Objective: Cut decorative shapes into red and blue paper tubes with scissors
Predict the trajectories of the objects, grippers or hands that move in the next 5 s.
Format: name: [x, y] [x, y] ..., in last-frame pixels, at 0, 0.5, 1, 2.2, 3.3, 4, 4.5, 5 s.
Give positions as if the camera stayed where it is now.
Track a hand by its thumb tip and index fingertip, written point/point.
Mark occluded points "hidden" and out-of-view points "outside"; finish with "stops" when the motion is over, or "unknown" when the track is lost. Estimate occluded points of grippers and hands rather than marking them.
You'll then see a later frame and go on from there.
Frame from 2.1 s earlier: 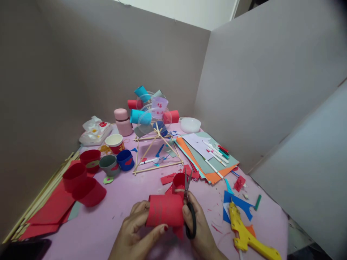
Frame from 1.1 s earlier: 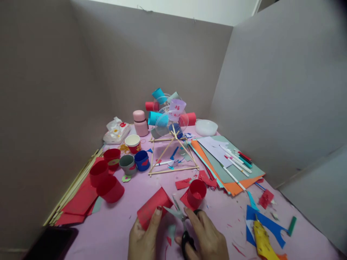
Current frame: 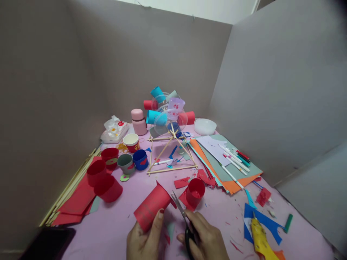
red paper tube with base: [152, 207] [156, 208] [156, 207] [159, 208] [163, 208] stops
left hand: [165, 212]/[163, 210] [166, 217]/[165, 213] [165, 217]/[164, 213] [167, 227]/[168, 216] [167, 227]/[172, 220] [166, 226]/[171, 220] [167, 226]/[173, 221] [167, 223]/[172, 223]
right hand: [182, 235]/[181, 213] [182, 231]/[182, 211] [184, 231]/[183, 211] [191, 225]/[185, 209] stops

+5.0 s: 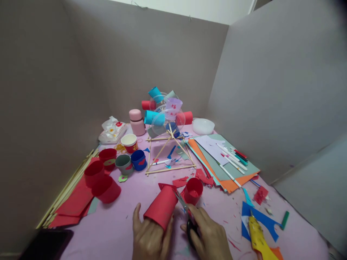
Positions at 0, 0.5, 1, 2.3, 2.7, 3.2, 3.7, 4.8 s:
red paper tube with base: [162, 207] [162, 206] [162, 205] [165, 206] [164, 204] [159, 201] [155, 200] [182, 204]
black-handled scissors: [189, 218] [190, 218] [190, 217] [191, 218] [191, 216] [191, 217] [189, 221] [200, 220]
left hand: [165, 222]/[171, 222] [165, 223]/[171, 222] [164, 223]/[170, 220] [167, 222]/[173, 227] [165, 222]/[172, 225] [162, 213]/[166, 208] [159, 214]/[161, 206] [178, 239]/[186, 238]
right hand: [191, 226]/[185, 207] [191, 226]/[184, 209] [190, 225]/[184, 206] [190, 226]/[184, 207] [190, 225]/[185, 209] [188, 224]/[184, 205] [182, 239]/[174, 222] [183, 226]/[199, 196]

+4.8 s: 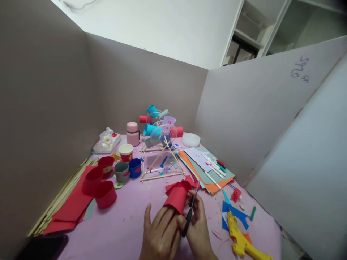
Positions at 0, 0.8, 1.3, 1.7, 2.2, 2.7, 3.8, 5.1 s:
red paper tube with base: [176, 199] [166, 215] [160, 212] [161, 214] [161, 214] [162, 217] [166, 220] [164, 219]
black-handled scissors: [190, 211] [186, 221] [182, 215] [182, 215] [184, 213] [184, 214] [186, 214] [187, 224]
left hand: [174, 225]/[181, 224] [165, 206]/[161, 196] [158, 203]/[161, 200] [158, 203]/[167, 202] [158, 203]/[166, 202] [162, 204]/[161, 197] [166, 205]/[163, 195] [164, 199]/[165, 206]
right hand: [177, 216]/[190, 193] [173, 226]/[181, 199] [177, 224]/[177, 205] [179, 222]/[176, 204] [181, 221]/[178, 207] [182, 221]/[178, 204] [186, 221]/[181, 206] [182, 233]/[179, 232]

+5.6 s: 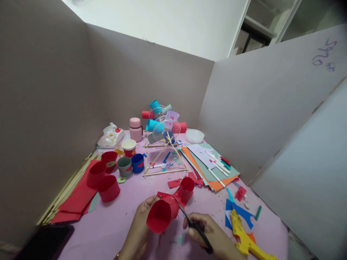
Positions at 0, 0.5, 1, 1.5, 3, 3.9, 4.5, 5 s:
red paper tube with base: [163, 214] [163, 216] [163, 215] [163, 216] [167, 229] [168, 236] [173, 221] [176, 210]
black-handled scissors: [191, 223] [189, 226] [191, 226] [192, 229] [195, 230] [196, 232] [199, 223] [195, 220]
left hand: [168, 201]/[167, 201] [167, 197]/[168, 205] [168, 199]/[169, 206] [170, 200]/[170, 206] [174, 205]/[172, 216] [175, 211]/[174, 218] unknown
right hand: [187, 232]/[186, 234] [188, 239]/[182, 233] [190, 236]/[185, 237] [191, 243]/[184, 240] [194, 241]/[189, 243] [194, 247]/[186, 245] [195, 227]/[186, 227] [189, 228]/[185, 222]

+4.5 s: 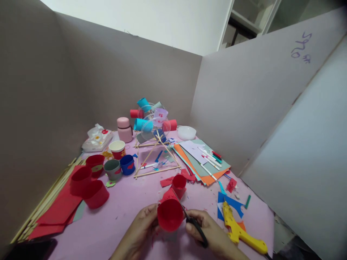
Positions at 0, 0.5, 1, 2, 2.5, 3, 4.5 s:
red paper tube with base: [164, 222] [167, 210] [167, 207] [167, 213] [165, 213] stops
right hand: [185, 227]/[178, 226] [180, 228]/[177, 221] [182, 222]/[178, 218] [184, 225]/[180, 220] [185, 225]/[185, 226] [184, 228]/[184, 231] [190, 231]/[181, 230]

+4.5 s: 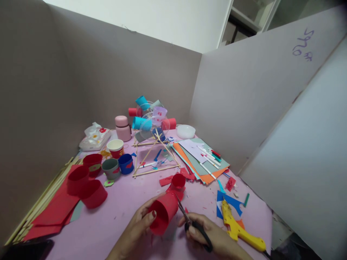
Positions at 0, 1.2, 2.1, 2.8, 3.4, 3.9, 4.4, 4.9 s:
red paper tube with base: [163, 213] [163, 215] [162, 215] [169, 225] [168, 226] [168, 225] [168, 226] [163, 219]
black-handled scissors: [189, 222] [193, 226] [198, 225] [191, 224] [192, 225] [192, 224] [193, 226] [191, 223]
left hand: [157, 207]/[166, 190] [159, 206]/[168, 193] [156, 202]/[166, 193] [167, 214]/[173, 202] [167, 215]/[173, 201] [165, 213]/[171, 201] [165, 212]/[171, 200] [158, 207]/[164, 196]
right hand: [189, 231]/[180, 229] [193, 239]/[184, 235] [205, 230]/[188, 236] [188, 237]/[181, 232] [188, 235]/[185, 236] [188, 233]/[192, 237] [185, 238]/[190, 238] [187, 232]/[181, 228]

